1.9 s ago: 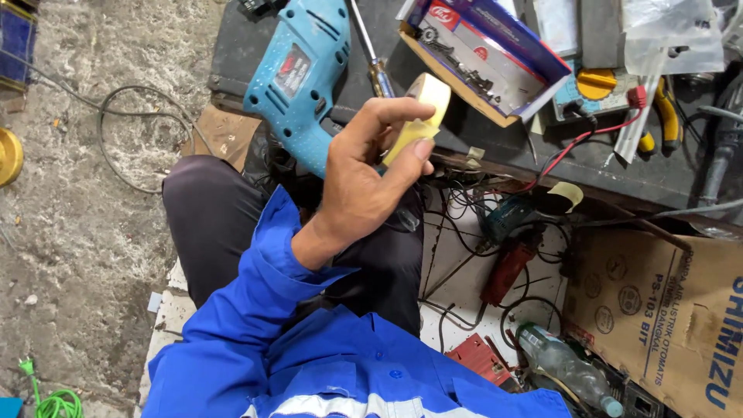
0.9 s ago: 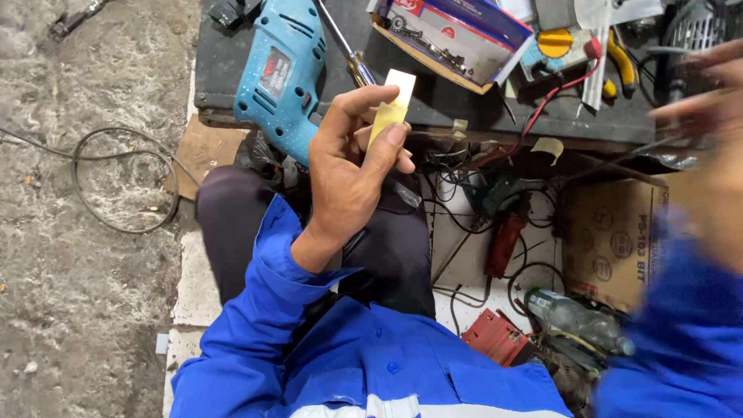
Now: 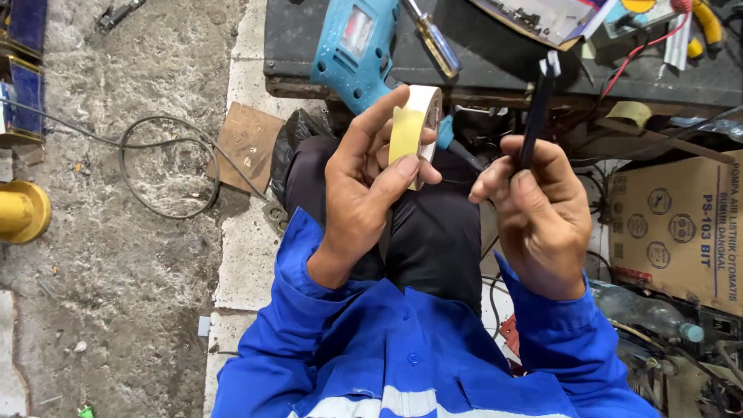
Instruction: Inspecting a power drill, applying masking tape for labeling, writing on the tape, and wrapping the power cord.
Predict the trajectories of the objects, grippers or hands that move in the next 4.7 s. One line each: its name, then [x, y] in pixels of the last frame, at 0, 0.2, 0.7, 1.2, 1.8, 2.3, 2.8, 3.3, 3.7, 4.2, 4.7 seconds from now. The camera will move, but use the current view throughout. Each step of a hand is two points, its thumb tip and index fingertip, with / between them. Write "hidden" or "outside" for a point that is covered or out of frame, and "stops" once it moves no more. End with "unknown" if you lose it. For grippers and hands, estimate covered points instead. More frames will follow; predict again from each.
yellow masking tape roll: [417, 130] [388, 149] [386, 188] [370, 212] [338, 186] [333, 193] [329, 202] stops
black pen: [534, 122] [503, 188] [414, 253] [421, 240] [441, 180] [419, 191] [401, 194] [401, 179] [396, 187] [398, 186] [399, 181]
left hand: [414, 168]/[400, 95] [404, 186]/[368, 116] [379, 211]/[350, 153] [354, 248]/[357, 202] [348, 206]/[332, 195] [311, 209]/[330, 205] [320, 213]/[328, 213] stops
right hand: [520, 179]/[512, 142] [462, 210]/[470, 189] [400, 220]/[416, 194] [402, 219]/[405, 190] [401, 191]/[403, 172] [397, 185]/[385, 184] [376, 195]/[379, 184] [404, 177]/[379, 172] [448, 159]/[380, 205] [449, 156]/[387, 204] [453, 149]/[392, 195]

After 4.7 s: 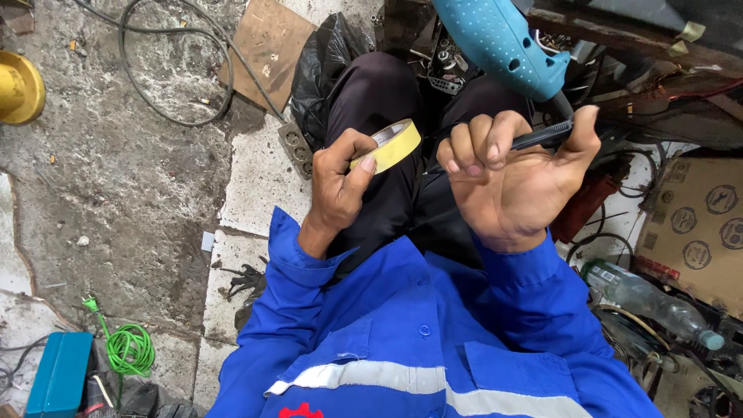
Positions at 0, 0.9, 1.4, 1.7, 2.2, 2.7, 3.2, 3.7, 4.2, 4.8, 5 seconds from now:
yellow masking tape roll: [387, 146] [371, 141] stops
black pen: [509, 146] [481, 154] [470, 176] [457, 179] [440, 199] [439, 202] stops
left hand: [369, 161]/[377, 159] [376, 168]/[365, 148] [371, 162]/[371, 154] [354, 152]/[370, 150] [350, 150]/[370, 157] stops
right hand: [597, 117]/[501, 164] [543, 145]/[460, 130] [447, 167]/[433, 154] [411, 166]/[415, 143] [388, 172]/[396, 162] [388, 169]/[392, 167] stops

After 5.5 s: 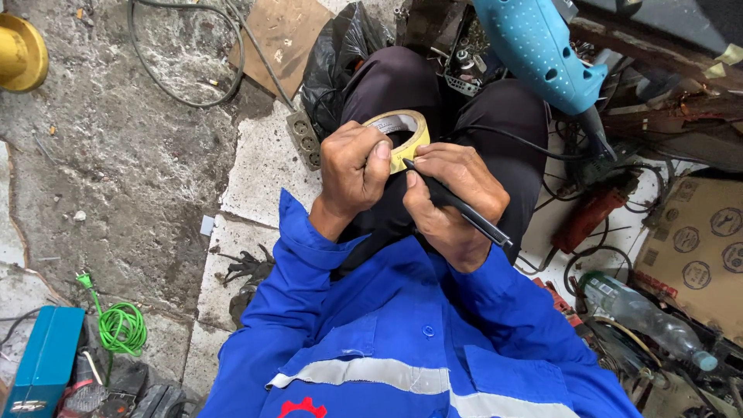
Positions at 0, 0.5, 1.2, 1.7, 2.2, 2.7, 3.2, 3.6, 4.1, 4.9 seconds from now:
black pen: [456, 203] [458, 201] [465, 200] [462, 199] [466, 196] [463, 196] [464, 200] [465, 195] [468, 194] [470, 191]

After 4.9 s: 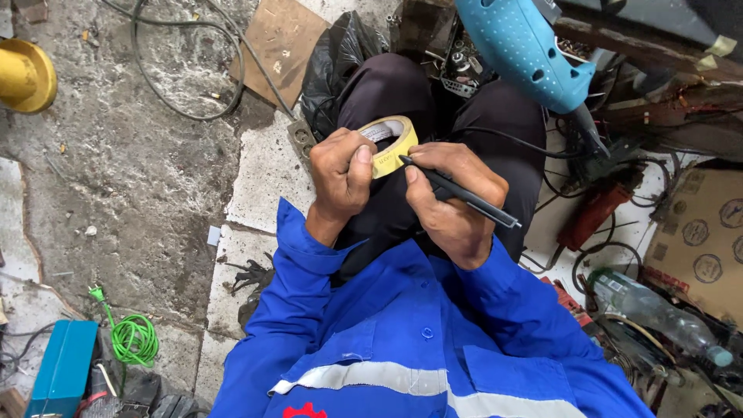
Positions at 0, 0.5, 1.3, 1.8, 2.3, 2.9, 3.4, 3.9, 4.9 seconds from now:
yellow masking tape roll: [385, 144] [386, 145] [385, 146] [384, 147] [384, 146] [384, 142] [387, 131] [381, 146] [404, 185]
black pen: [460, 192] [457, 192] [461, 190] [462, 189] [463, 188] [490, 181] [429, 214] [409, 218] [458, 259]
left hand: [363, 151]/[377, 165] [365, 151]/[377, 165] [360, 151]/[375, 164] [361, 151]/[374, 165] [360, 152]/[374, 163] [356, 145]/[374, 157] [392, 167]/[397, 132] [396, 175]/[403, 144] [365, 142]/[401, 112]
right hand: [410, 163]/[413, 162] [412, 161]/[413, 161] [412, 160]/[415, 156] [414, 159]/[415, 155] [415, 159]/[418, 155] [439, 151]/[430, 152] [413, 154]/[411, 149] [422, 161]/[417, 163] [436, 183]/[422, 189]

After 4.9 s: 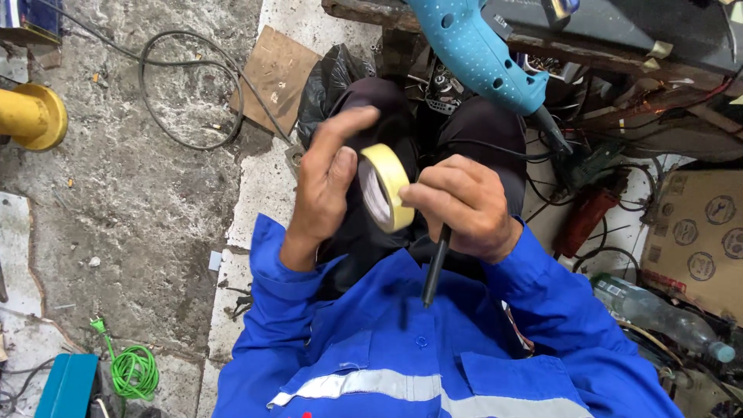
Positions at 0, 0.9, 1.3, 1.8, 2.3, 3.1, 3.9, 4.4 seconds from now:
yellow masking tape roll: [384, 188] [383, 148] [371, 130] [342, 91] [371, 97] [392, 72] [561, 67] hidden
black pen: [440, 253] [490, 170] [488, 204] [562, 183] [449, 186] [453, 189] [617, 183] [710, 234]
left hand: [345, 153]/[378, 126] [388, 187]/[380, 161] [391, 165]/[374, 156] [382, 129]/[373, 142] [407, 141]/[398, 154] [431, 120]/[417, 135] [591, 121]/[574, 106] unknown
right hand: [412, 183]/[402, 192] [432, 140]/[426, 142] [439, 148]/[442, 152] [505, 125]/[510, 95] [429, 147]/[438, 106] [446, 136]/[443, 125] [652, 117]/[666, 104] [717, 166]/[722, 171]

